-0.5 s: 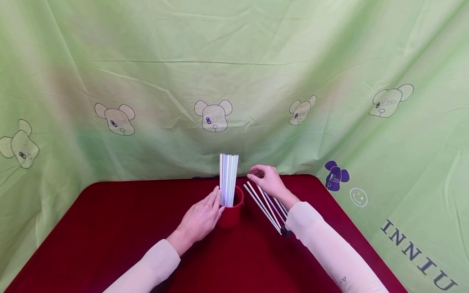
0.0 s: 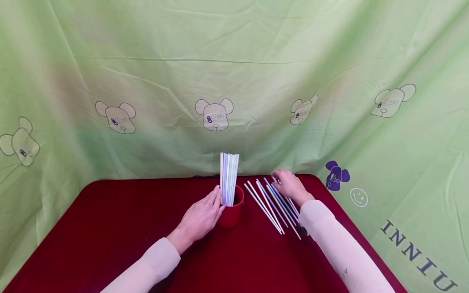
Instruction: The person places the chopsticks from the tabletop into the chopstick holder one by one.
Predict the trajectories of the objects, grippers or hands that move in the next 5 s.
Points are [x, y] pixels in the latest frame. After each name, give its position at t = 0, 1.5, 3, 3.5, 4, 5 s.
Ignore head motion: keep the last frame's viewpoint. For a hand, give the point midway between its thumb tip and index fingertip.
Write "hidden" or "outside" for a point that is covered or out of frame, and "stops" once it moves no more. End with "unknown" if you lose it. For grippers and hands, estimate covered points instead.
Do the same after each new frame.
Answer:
light blue straw-like chopstick: hidden [293, 200] [299, 194] [286, 190] [275, 172] [259, 166]
right hand: [278, 181] [301, 195] [297, 182] [286, 174] [282, 157] [270, 154]

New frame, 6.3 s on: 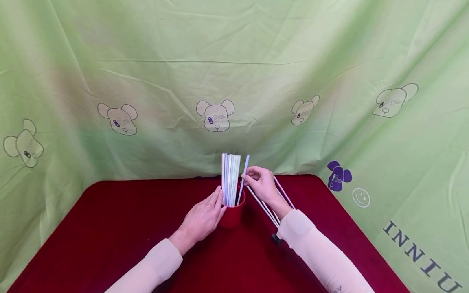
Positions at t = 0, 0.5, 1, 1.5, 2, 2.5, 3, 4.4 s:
right hand: [247, 175] [246, 176] [243, 176] [240, 179] [251, 177] [270, 174] [282, 184] [293, 190]

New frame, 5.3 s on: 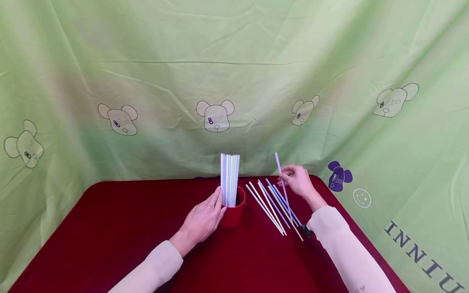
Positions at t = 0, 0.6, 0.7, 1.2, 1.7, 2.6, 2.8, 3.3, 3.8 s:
purple straw-like chopstick: [284, 187] [268, 176] [266, 173] [256, 163] [250, 169] [242, 180] stops
right hand: [285, 174] [272, 162] [270, 160] [262, 148] [256, 155] [246, 176] stops

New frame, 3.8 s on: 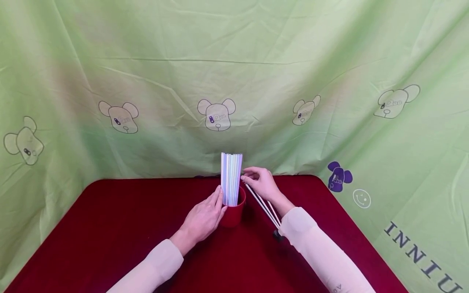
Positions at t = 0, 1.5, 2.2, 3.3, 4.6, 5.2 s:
blue straw-like chopstick: hidden [291, 209] [291, 207] [279, 193] [259, 159] [253, 164]
right hand: [247, 175] [291, 197] [292, 200] [279, 178] [266, 147] [261, 153]

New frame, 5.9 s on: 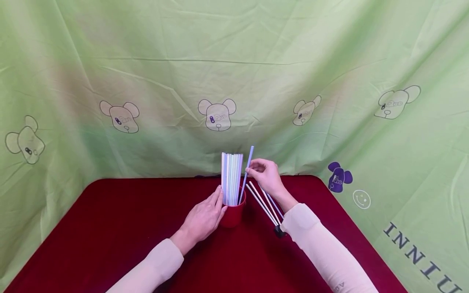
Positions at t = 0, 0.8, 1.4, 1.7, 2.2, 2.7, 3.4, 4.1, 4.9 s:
light blue straw-like chopstick: [282, 202] [282, 202] [282, 202] [282, 202] [282, 202] [282, 202] [283, 202] [290, 198] [273, 194]
right hand: [251, 169] [246, 177] [248, 178] [258, 177] [276, 186] [284, 194] [288, 197] [294, 191] [278, 185]

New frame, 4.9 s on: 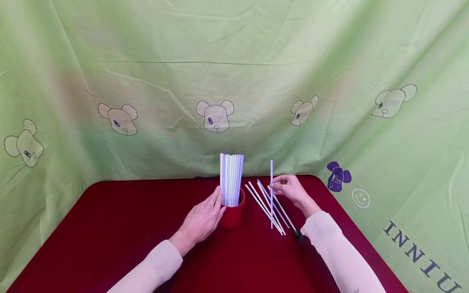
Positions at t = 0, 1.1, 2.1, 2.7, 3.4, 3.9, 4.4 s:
light blue straw-like chopstick: [272, 194] [258, 171] [246, 176] [243, 181] stops
right hand: [277, 186] [265, 160] [251, 176] [247, 183] [261, 178] [276, 190] [283, 200]

